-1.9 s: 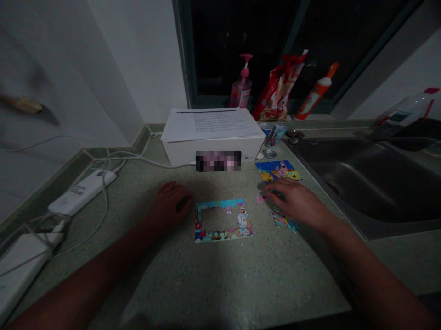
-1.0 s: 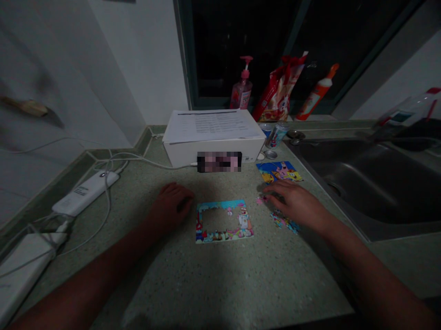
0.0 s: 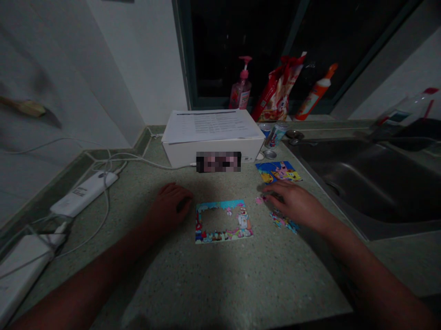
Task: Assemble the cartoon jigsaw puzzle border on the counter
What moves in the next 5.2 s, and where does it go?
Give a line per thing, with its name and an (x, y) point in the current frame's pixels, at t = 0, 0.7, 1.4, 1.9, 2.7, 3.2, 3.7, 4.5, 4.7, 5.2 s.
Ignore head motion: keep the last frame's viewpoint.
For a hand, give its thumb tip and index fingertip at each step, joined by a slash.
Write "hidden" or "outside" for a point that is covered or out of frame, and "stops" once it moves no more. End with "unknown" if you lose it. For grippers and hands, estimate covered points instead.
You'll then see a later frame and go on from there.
pink and white jigsaw piece: hidden (264, 198) (264, 198) (264, 198) (264, 198) (264, 198) (263, 200) (256, 201) (251, 202) (234, 206)
right hand: (268, 196)/(260, 194) (284, 193)/(274, 192) (283, 194)/(272, 193) (285, 191)/(273, 190) (267, 200)/(264, 200) (268, 200)/(265, 200) (268, 201)/(265, 201) (260, 202)/(255, 202) (255, 202)/(248, 203) (235, 210)/(229, 208)

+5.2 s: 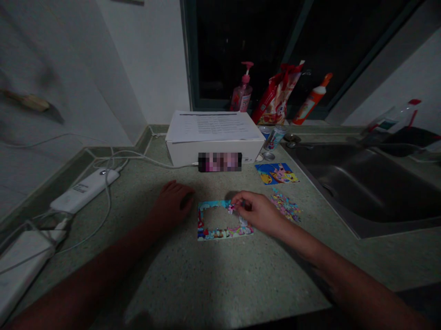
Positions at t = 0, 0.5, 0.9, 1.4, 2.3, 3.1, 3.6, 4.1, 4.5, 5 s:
pink and white jigsaw piece: (234, 205) (230, 212) (230, 214) stops
right hand: (235, 209)/(229, 207) (234, 213)/(229, 212) (235, 214)/(230, 215) (238, 213)/(231, 214) (235, 217)/(233, 215) (236, 218)/(233, 217) (238, 214)/(235, 218) stops

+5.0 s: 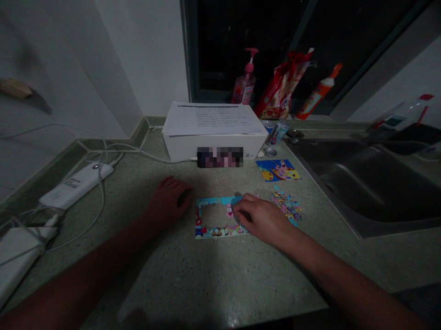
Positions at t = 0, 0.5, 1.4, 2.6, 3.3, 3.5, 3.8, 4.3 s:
right hand: (240, 213)/(236, 218) (265, 188)/(261, 191) (283, 195)/(282, 198) (259, 199)/(258, 198) (265, 196)/(257, 198) (265, 198)/(257, 198) stops

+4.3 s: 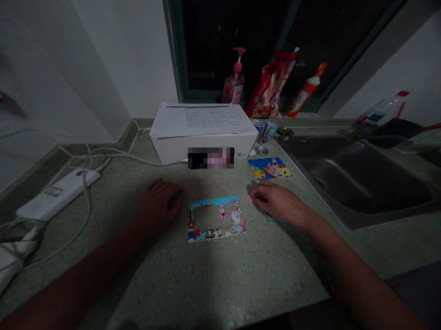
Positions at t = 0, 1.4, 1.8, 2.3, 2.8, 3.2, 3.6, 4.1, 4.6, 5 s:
right hand: (256, 199)/(251, 201) (258, 198)/(253, 199) (268, 191)/(265, 194) (252, 199)/(250, 199) (254, 199)/(251, 198) (256, 198)/(247, 201) (254, 201)/(251, 200) (254, 201)/(246, 200) (255, 201)/(250, 201) (255, 201)/(251, 201)

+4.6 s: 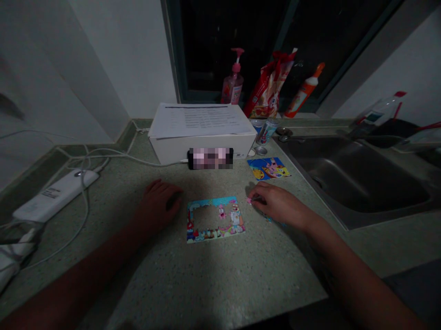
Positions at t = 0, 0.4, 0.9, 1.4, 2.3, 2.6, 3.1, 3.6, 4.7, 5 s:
pink jigsaw piece: hidden hidden hidden (267, 194) (261, 197) (257, 197) stops
right hand: (254, 201)/(249, 201) (254, 201)/(250, 201) (266, 191)/(264, 194) (279, 192)/(274, 196) (265, 199)/(264, 202) (264, 199)/(262, 201) (268, 194)/(266, 199) (275, 198)/(273, 201) (277, 205)/(278, 208) (279, 209)/(278, 211)

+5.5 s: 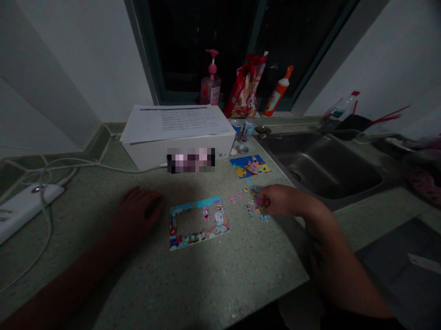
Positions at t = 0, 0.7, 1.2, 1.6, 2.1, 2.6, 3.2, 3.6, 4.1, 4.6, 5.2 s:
right hand: (265, 211)/(262, 209) (240, 197)/(233, 196) (238, 200)/(233, 200) (239, 200)/(237, 203) (238, 200)/(231, 199) (238, 201)/(234, 202) (240, 198)/(238, 201) (260, 184)/(258, 188) (245, 195)/(238, 195) (244, 196)/(240, 197) (244, 197)/(242, 199)

